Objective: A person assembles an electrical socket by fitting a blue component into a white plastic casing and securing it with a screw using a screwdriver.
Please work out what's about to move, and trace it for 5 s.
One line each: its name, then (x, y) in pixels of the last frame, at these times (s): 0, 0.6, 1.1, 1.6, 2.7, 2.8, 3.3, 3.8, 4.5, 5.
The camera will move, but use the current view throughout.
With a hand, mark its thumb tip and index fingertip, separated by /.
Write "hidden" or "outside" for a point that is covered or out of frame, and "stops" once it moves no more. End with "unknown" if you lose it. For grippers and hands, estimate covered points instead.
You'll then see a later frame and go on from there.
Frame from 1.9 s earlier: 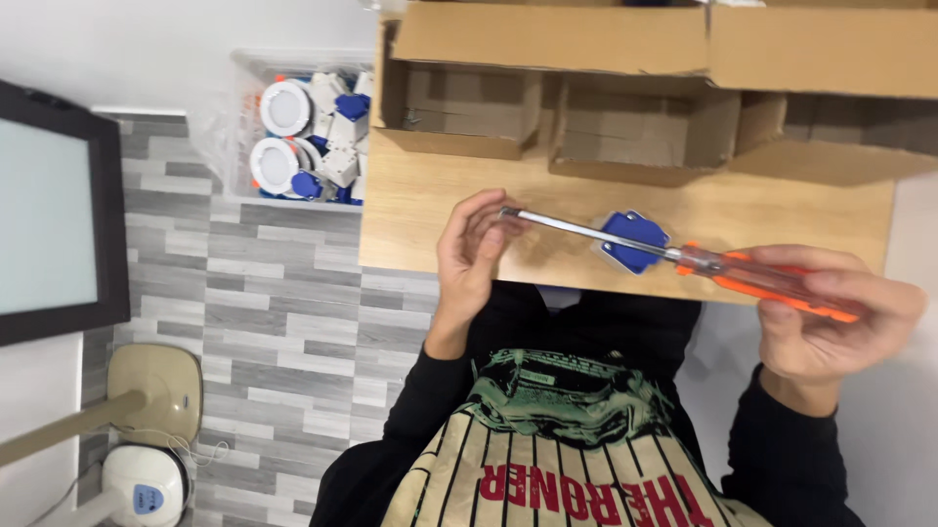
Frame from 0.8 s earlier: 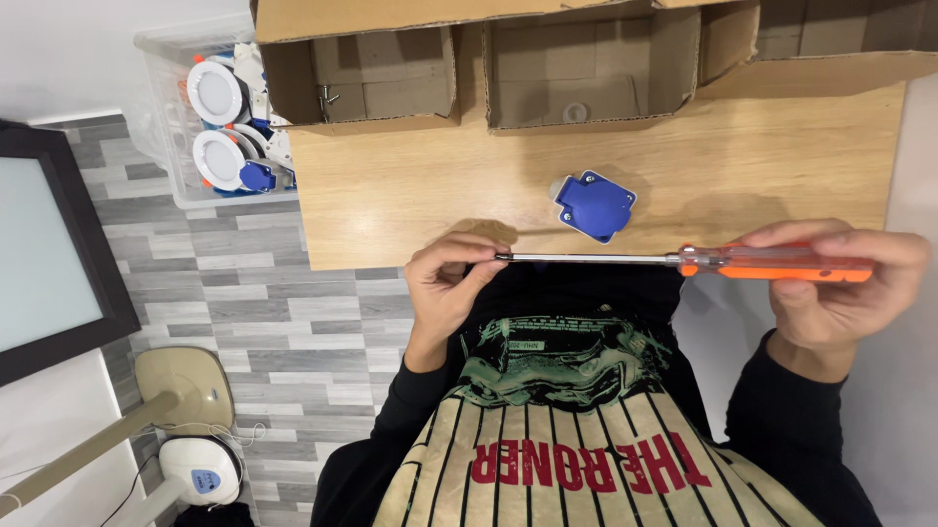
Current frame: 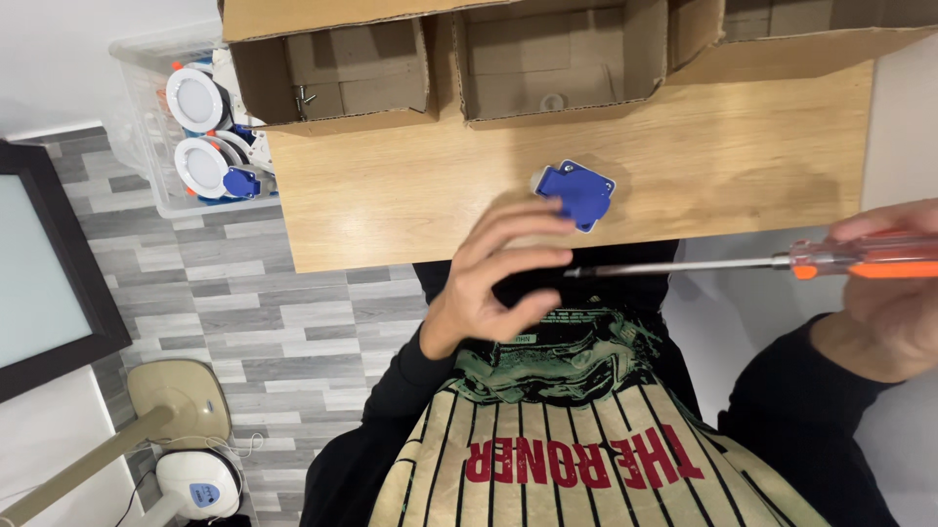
orange-handled screwdriver: (799, 262) (807, 229) (777, 218) (781, 197) (770, 224) (766, 223) (742, 221) (736, 226) (736, 238) (756, 255)
blue and white electrical socket: (575, 195) (566, 213) (570, 228) (571, 226) (565, 228) (566, 227) (570, 225) (569, 224) (578, 225) (580, 222)
small metal screw: (573, 272) (613, 226) (614, 220) (626, 215) (616, 219) (613, 220) (611, 218) (610, 217) (640, 221) (657, 220)
left hand: (563, 298)/(569, 253) (574, 244)/(579, 184) (595, 262)/(588, 193) (599, 262)/(589, 190) (592, 263)/(584, 190) (593, 262)/(585, 189) (598, 261)/(589, 189) (599, 258)/(591, 187) (606, 258)/(598, 188) (608, 257)/(600, 186)
right hand: outside/(867, 236) outside/(868, 191) (924, 261)/(872, 151) (846, 187)/(876, 151) (843, 271)/(852, 189) (860, 254)/(844, 143) (781, 270)/(805, 179) (783, 285)/(817, 214) (692, 250)/(798, 192) (765, 268)/(820, 246)

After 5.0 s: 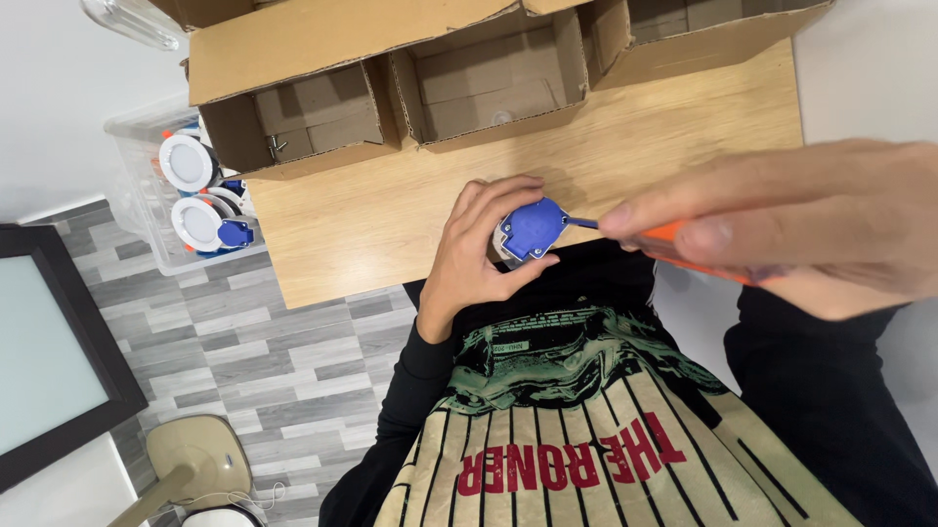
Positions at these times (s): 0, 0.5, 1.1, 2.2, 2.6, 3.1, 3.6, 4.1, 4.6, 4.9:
orange-handled screwdriver: (652, 239) (651, 222) (641, 238) (641, 239) (654, 251) (625, 214) (604, 249) (714, 158) (715, 162) (715, 165)
blue and white electrical socket: (529, 231) (532, 231) (532, 230) (530, 229) (532, 228) (529, 235) (522, 244) (519, 240) (518, 245) (509, 240)
left hand: (562, 260)/(543, 195) (564, 262)/(545, 196) (563, 260)/(544, 196) (564, 259)/(543, 195) (564, 258)/(542, 193) (562, 267)/(539, 203) (553, 276)/(530, 209) (551, 273)/(514, 211) (548, 269)/(515, 216) (546, 264)/(495, 202)
right hand: (677, 249)/(680, 223) (593, 266)/(668, 182) (654, 275)/(662, 224) (630, 243)/(640, 219) (755, 303)/(658, 288) (586, 237)/(615, 182) (636, 233)/(621, 210) (758, 178)/(784, 88) unknown

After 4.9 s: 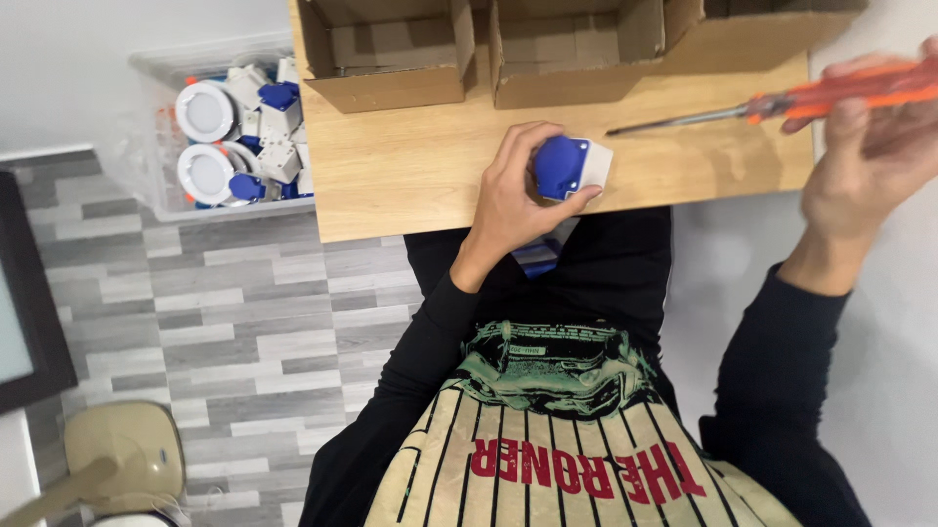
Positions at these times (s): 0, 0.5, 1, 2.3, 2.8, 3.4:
orange-handled screwdriver: (762, 108) (721, 106) (659, 127) (633, 130) (631, 124) (630, 133)
blue and white electrical socket: (569, 168) (558, 138) (556, 142) (522, 174) (420, 192) (268, 175)
left hand: (599, 195)/(563, 130) (582, 173)/(546, 99) (574, 180)/(540, 103) (495, 172)/(516, 138) (396, 211)/(393, 156) (243, 165)/(244, 163)
right hand: (858, 90)/(870, 65) (785, 89)/(827, 59) (688, 129)/(717, 100) (659, 136)/(682, 115) (662, 133)/(684, 107) (665, 143)/(688, 117)

